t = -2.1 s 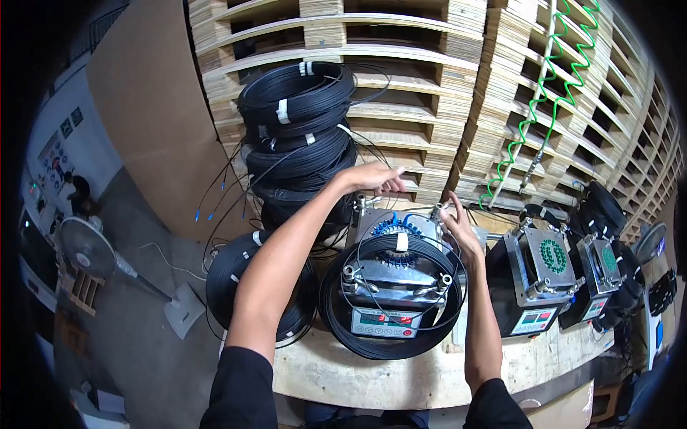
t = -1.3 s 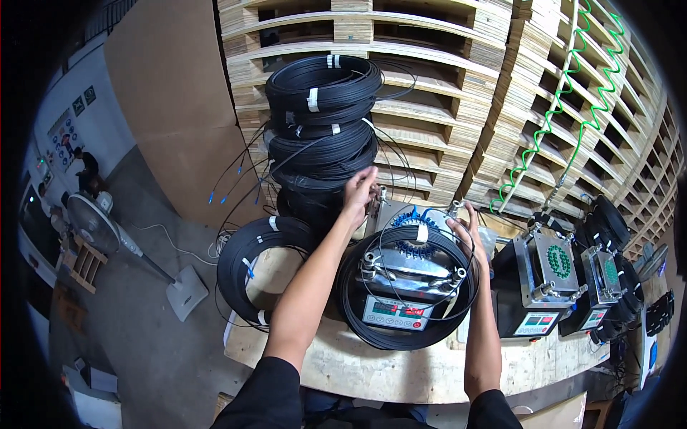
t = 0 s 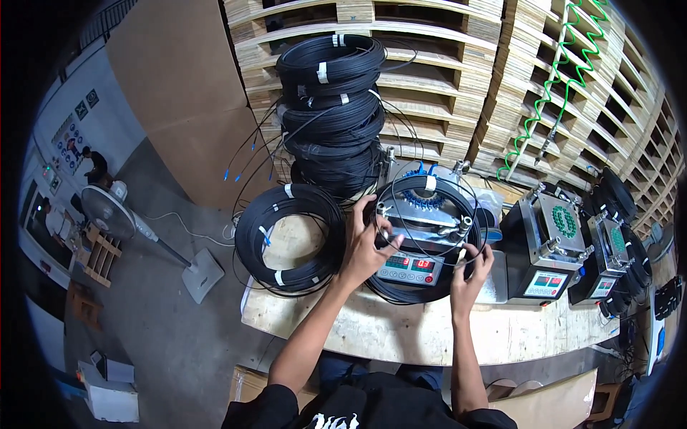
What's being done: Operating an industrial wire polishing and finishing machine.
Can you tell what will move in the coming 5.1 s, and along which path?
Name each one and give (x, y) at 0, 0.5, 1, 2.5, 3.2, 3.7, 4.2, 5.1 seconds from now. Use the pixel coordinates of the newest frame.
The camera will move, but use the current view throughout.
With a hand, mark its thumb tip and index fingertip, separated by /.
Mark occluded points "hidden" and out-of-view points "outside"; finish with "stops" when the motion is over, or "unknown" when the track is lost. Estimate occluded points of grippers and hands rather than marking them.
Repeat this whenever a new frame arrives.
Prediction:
left hand: (400, 238)/(387, 230) (369, 221)/(369, 215) (365, 227)/(362, 218) (360, 225)/(363, 221) (355, 221)/(362, 216) (355, 224)/(362, 218) (353, 238)/(347, 216) (375, 164)/(387, 175)
right hand: (462, 264)/(467, 248) (450, 263)/(458, 237) (438, 264)/(450, 229) (475, 236)/(478, 250) (432, 280)/(464, 253) (424, 281)/(464, 259) (453, 291)/(472, 277) (476, 196)/(468, 189)

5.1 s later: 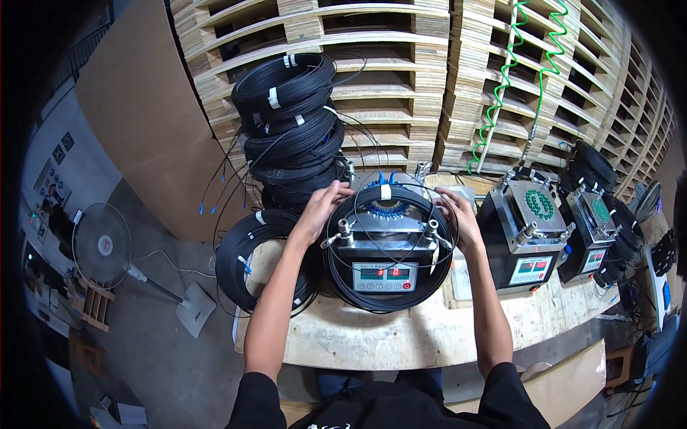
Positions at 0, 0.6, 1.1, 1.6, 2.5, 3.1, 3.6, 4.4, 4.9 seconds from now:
left hand: (336, 181)/(351, 189) (339, 162)/(339, 157) (322, 236)/(324, 237) (326, 246)/(326, 242) (325, 245)/(323, 238) (321, 178)/(336, 178) (323, 240)/(326, 224) (365, 314)/(366, 313) (366, 311)/(360, 306)
right hand: (443, 195)/(436, 189) (431, 156)/(430, 167) (451, 252)/(456, 246) (444, 240)/(449, 245) (443, 240)/(451, 244) (451, 186)/(442, 182) (466, 225)/(451, 218) (417, 306)/(418, 302) (405, 310)/(407, 303)

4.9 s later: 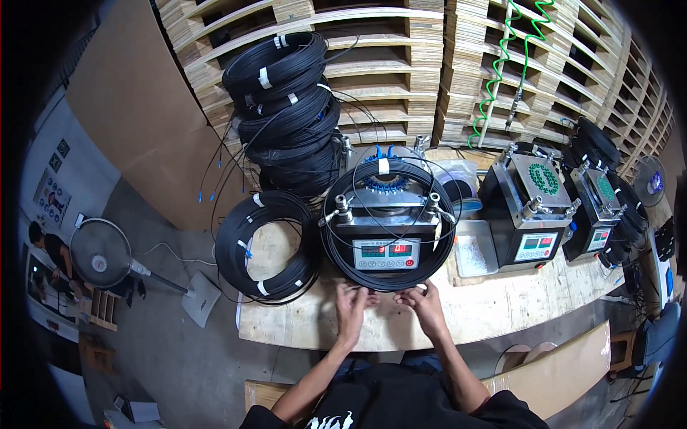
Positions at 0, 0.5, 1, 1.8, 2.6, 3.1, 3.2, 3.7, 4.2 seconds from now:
left hand: (368, 290)/(362, 285) (316, 232)/(315, 216) (319, 186)/(340, 176) (327, 131)/(334, 134) (319, 139)/(336, 142) (312, 144)/(332, 146) (316, 143)/(333, 144) (314, 143)/(329, 146) (322, 141)/(333, 139)
right hand: (408, 288)/(410, 281) (457, 229)/(453, 215) (440, 186)/(432, 178) (437, 137)/(428, 136) (457, 141)/(439, 136) (444, 134)/(418, 138) (449, 135)/(422, 137) (452, 137)/(423, 137) (455, 138)/(429, 136)

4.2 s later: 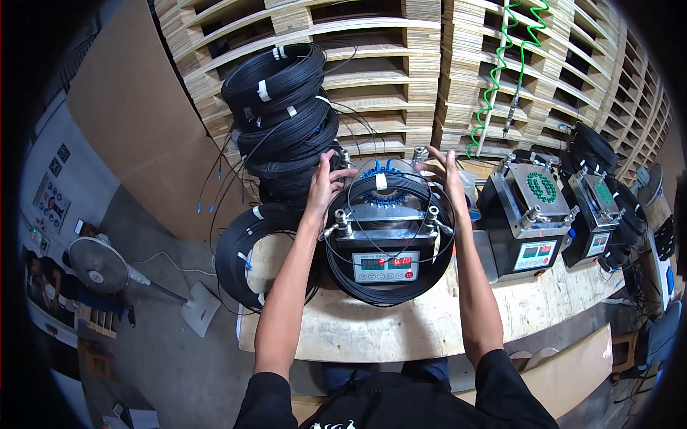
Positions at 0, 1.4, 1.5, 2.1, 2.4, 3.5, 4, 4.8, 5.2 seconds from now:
left hand: (322, 155)/(332, 152) (329, 157)/(340, 153) (328, 158)/(343, 159) (332, 159)/(345, 159) (324, 161)/(338, 163) (327, 160)/(343, 161) (313, 163)/(328, 165) (315, 164)/(329, 165) (320, 164)/(334, 168)

